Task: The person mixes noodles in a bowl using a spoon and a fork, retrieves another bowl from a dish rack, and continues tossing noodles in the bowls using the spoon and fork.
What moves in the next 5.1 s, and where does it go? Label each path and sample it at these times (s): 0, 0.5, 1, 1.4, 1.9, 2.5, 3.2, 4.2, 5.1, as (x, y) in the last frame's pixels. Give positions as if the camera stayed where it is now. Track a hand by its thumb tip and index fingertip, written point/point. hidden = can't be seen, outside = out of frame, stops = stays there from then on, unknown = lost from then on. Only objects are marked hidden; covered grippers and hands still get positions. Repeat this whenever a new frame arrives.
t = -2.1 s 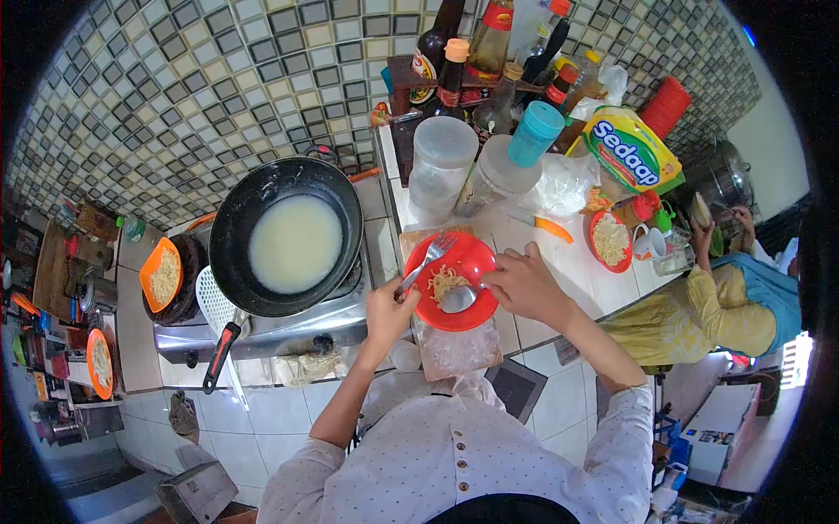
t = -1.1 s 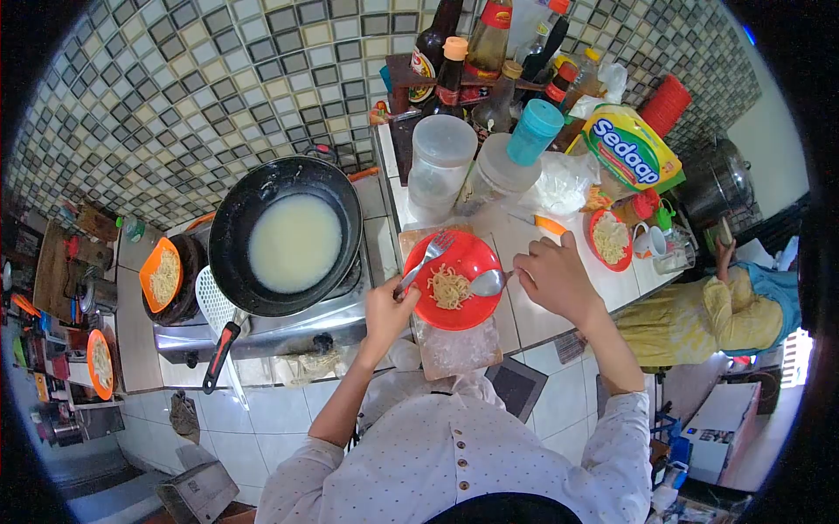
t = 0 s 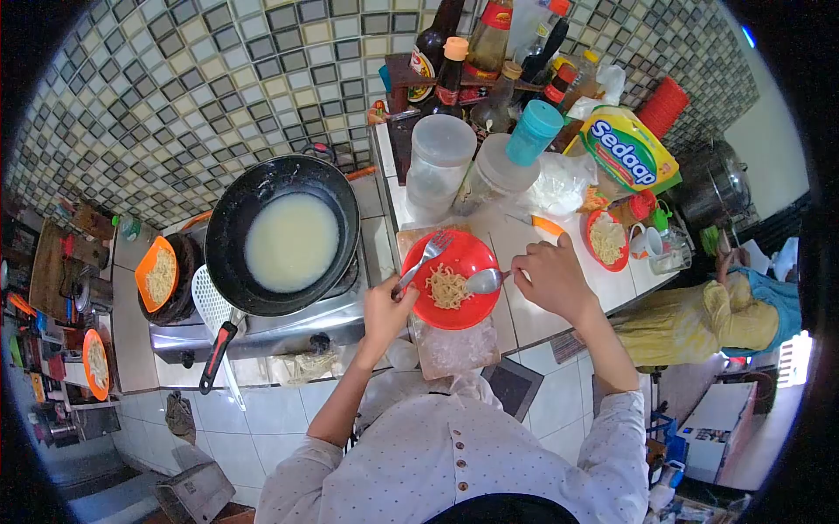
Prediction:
metal spoon: (505, 275) (505, 280) (500, 272) (482, 277) (491, 292) (502, 284) (491, 270) (502, 269) (313, 397)
metal fork: (418, 266) (418, 265) (419, 266) (418, 266) (418, 267) (418, 266) (418, 266) (388, 272) (350, 402)
left hand: (414, 287)/(404, 288) (414, 286)/(404, 288) (414, 286)/(403, 290) (414, 288)/(403, 290) (414, 287)/(402, 291) (414, 287)/(404, 290) (414, 287)/(403, 290) (380, 295)/(379, 313) (334, 432)/(341, 416)
right hand: (520, 273)/(523, 274) (519, 276)/(522, 277) (513, 273)/(517, 274) (498, 277)/(502, 277) (506, 292)/(506, 289) (517, 284)/(517, 281) (509, 270)/(509, 268) (527, 293)/(515, 292) (336, 429)/(330, 429)

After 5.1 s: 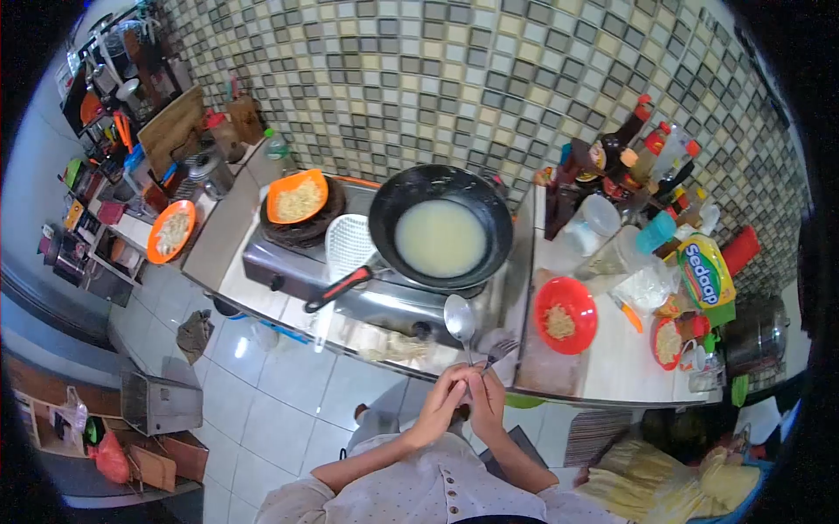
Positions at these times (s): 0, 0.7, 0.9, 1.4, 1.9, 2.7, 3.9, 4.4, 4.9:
metal spoon: (467, 343) (230, 338) (200, 299) (218, 238) (232, 217) (234, 189) (252, 193) stops
metal fork: (489, 362) (241, 348) (239, 321) (248, 249) (252, 259) (271, 205) (301, 198) (288, 198) (276, 207)
left hand: (461, 383)/(470, 374) (239, 365)/(248, 365) (207, 319)/(213, 324) (203, 252)/(212, 253) (215, 220)/(222, 221) (225, 178)/(226, 188) (243, 192)/(252, 195) stops
right hand: (474, 376)/(462, 378) (230, 364)/(224, 360) (228, 326)/(223, 332) (250, 267)/(252, 252) (249, 271)/(256, 262) (271, 214)/(272, 212) (311, 201)/(307, 204) (287, 201)/(290, 202) (276, 215)/(275, 210)

